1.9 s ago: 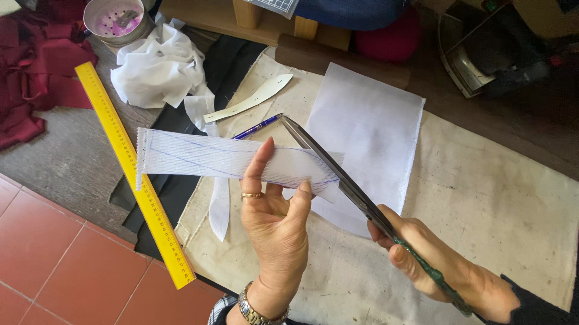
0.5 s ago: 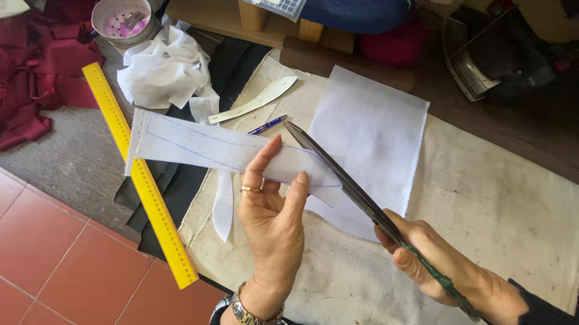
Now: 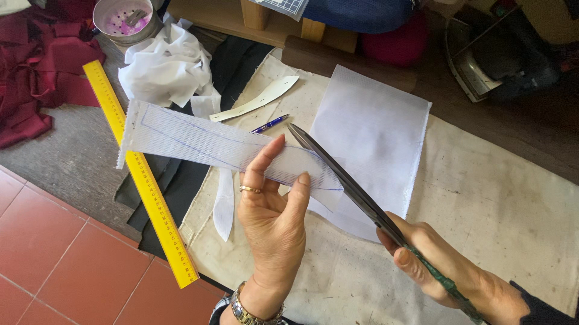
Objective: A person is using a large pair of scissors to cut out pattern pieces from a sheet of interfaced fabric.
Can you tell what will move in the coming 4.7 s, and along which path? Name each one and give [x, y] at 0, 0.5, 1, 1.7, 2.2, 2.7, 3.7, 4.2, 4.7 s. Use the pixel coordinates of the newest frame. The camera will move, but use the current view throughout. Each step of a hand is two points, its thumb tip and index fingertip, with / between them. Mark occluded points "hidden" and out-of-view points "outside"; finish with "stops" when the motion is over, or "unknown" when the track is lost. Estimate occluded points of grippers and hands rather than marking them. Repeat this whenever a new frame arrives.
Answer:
white interfacing strip with blue pattern outline: [235, 150] [235, 143] [234, 139] [237, 138] [237, 135] [235, 132] [246, 140] stops
left hand: [306, 176]/[278, 142] [305, 172]/[282, 139] [305, 175]/[283, 137] [305, 177]/[282, 138] [307, 177]/[287, 137] [306, 178]/[286, 136] [312, 178]/[275, 126] [312, 180]/[274, 122] [312, 178]/[266, 121]
right hand: [399, 254]/[387, 253] [401, 252]/[394, 254] [399, 253]/[399, 258] [399, 255]/[401, 261] [401, 255]/[404, 259] [398, 255]/[403, 260] [406, 257]/[371, 252] [407, 257]/[385, 256] [408, 259]/[369, 250]

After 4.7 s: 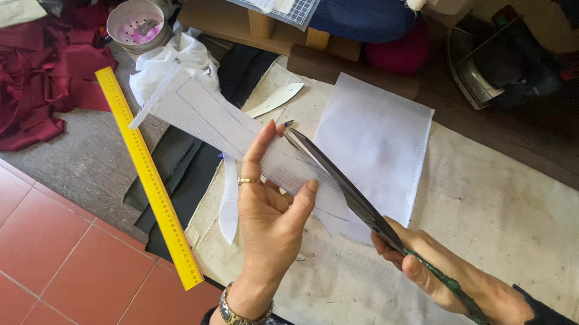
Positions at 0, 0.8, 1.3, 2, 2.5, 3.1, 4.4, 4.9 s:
large scissors with green-wrapped handles: [381, 225] [381, 224] [381, 225] [383, 225] [383, 226] [385, 228] [393, 236] [393, 238]
white interfacing strip with blue pattern outline: [251, 144] [250, 145] [250, 147] [250, 148] [250, 148] [252, 149] [264, 145] [265, 144]
left hand: [314, 181]/[271, 126] [315, 181]/[272, 127] [314, 180]/[269, 129] [315, 184]/[270, 130] [315, 185]/[272, 130] [317, 186]/[275, 129] [319, 193]/[286, 129] [317, 195]/[290, 130]
right hand: [407, 261]/[370, 254] [406, 261]/[369, 250] [402, 264]/[381, 259] [402, 262]/[381, 259] [404, 265]/[383, 259] [409, 265]/[387, 263] [412, 268]/[405, 270] [413, 272]/[407, 274]

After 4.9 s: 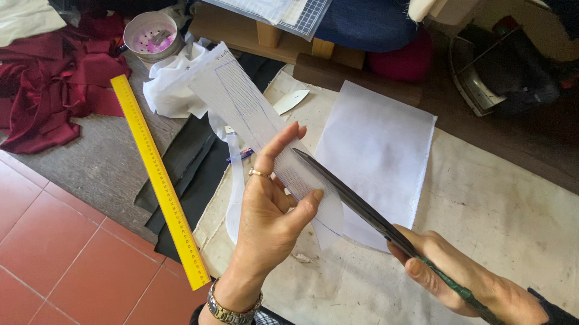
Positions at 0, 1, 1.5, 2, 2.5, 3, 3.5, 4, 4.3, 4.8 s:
large scissors with green-wrapped handles: [393, 235] [388, 239] [385, 236] [385, 235] [383, 233] stops
white interfacing strip with blue pattern outline: [272, 143] [281, 161] [283, 164] [284, 165] [285, 165] [286, 164] [286, 165] [286, 165] [286, 165] [292, 168]
left hand: [319, 190]/[295, 130] [307, 185]/[280, 135] [311, 187]/[280, 132] [312, 185]/[281, 132] [312, 185]/[281, 133] [312, 184]/[281, 132] [313, 185]/[284, 134] [313, 185]/[284, 134] [313, 184]/[284, 134] [300, 173]/[284, 134]
right hand: [410, 265]/[406, 270] [408, 271]/[392, 273] [406, 267]/[387, 267] [403, 265]/[396, 269] [402, 261]/[400, 269] [406, 260]/[389, 263] [402, 261]/[399, 265] [399, 262]/[402, 267] [396, 258]/[398, 267] [397, 259]/[392, 266]

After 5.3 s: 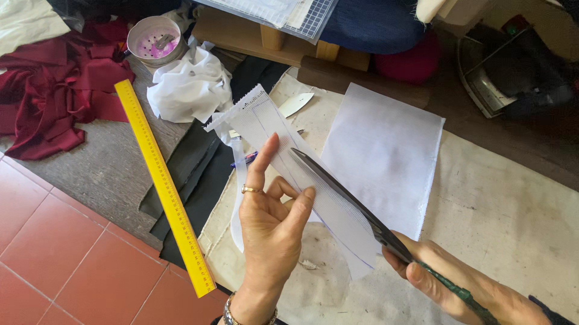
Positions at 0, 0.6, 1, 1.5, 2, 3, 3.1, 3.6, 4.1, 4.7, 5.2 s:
white interfacing strip with blue pattern outline: [303, 181] [304, 179] [305, 180] [305, 180] [305, 179] [315, 183] [315, 183] [315, 184] [316, 184] [323, 188] [325, 195]
left hand: [311, 190]/[274, 143] [312, 191]/[277, 142] [315, 190]/[277, 142] [315, 190]/[275, 141] [314, 191]/[277, 142] [317, 190]/[273, 144] [316, 190]/[274, 144] [317, 190]/[274, 145] [317, 188]/[273, 144] [291, 165]/[273, 132] [303, 175]/[274, 134]
right hand: [410, 269]/[397, 273] [414, 268]/[404, 274] [408, 266]/[400, 272] [409, 266]/[404, 274] [406, 264]/[403, 273] [405, 263]/[406, 283] [403, 265]/[408, 282] [406, 265]/[410, 281] [400, 262]/[405, 277] [397, 258]/[409, 268] [404, 263]/[411, 273]

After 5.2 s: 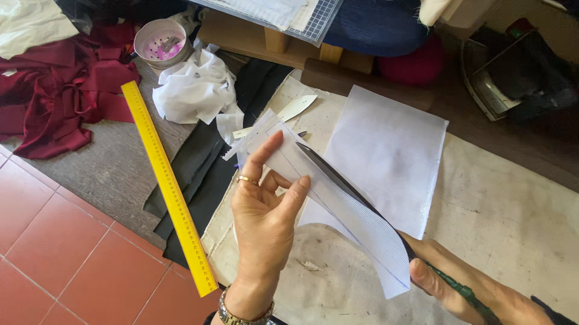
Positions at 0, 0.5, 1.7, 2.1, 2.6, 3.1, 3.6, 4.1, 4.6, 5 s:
large scissors with green-wrapped handles: [394, 235] [395, 235] [395, 234] [394, 234] [395, 238] [412, 255] [424, 275] [433, 291] [418, 275] [431, 278]
white interfacing strip with blue pattern outline: [331, 199] [332, 199] [332, 195] [332, 196] [332, 198] [345, 205] [358, 221] [371, 241] [378, 247] [385, 241]
left hand: [309, 178]/[281, 137] [312, 181]/[282, 142] [314, 183]/[284, 146] [312, 184]/[284, 148] [313, 184]/[283, 150] [324, 192]/[296, 155] [339, 210]/[312, 171] [346, 223]/[313, 179] [357, 230]/[320, 181] [365, 229]/[326, 178]
right hand: [409, 268]/[416, 277] [408, 265]/[413, 277] [401, 261]/[405, 274] [402, 262]/[406, 274] [400, 262]/[396, 275] [415, 276]/[407, 286] [427, 298]/[423, 305] [452, 322]/[398, 302] [431, 310]/[408, 260] [442, 315]/[401, 261]

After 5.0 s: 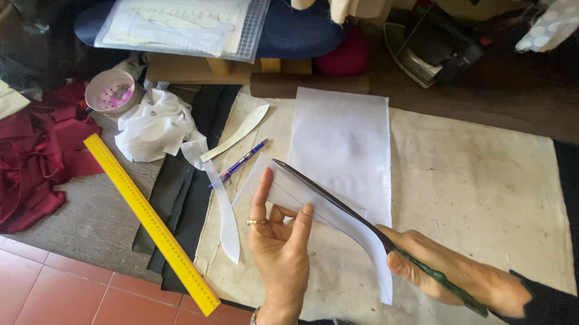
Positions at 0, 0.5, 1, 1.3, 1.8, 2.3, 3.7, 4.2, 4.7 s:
large scissors with green-wrapped handles: [379, 235] [377, 231] [376, 229] [375, 229] [373, 230] [372, 230] [361, 223] stops
left hand: [310, 209]/[268, 175] [309, 209]/[265, 176] [309, 207]/[265, 175] [308, 209]/[262, 177] [307, 207]/[262, 176] [305, 208]/[259, 175] [316, 215]/[267, 182] stops
right hand: [389, 261]/[358, 229] [389, 258]/[363, 229] [377, 254]/[367, 255] [379, 254]/[363, 235] [378, 252]/[362, 229] [382, 256]/[360, 223] [370, 243]/[350, 248] [366, 241]/[357, 249] [364, 234]/[330, 231]

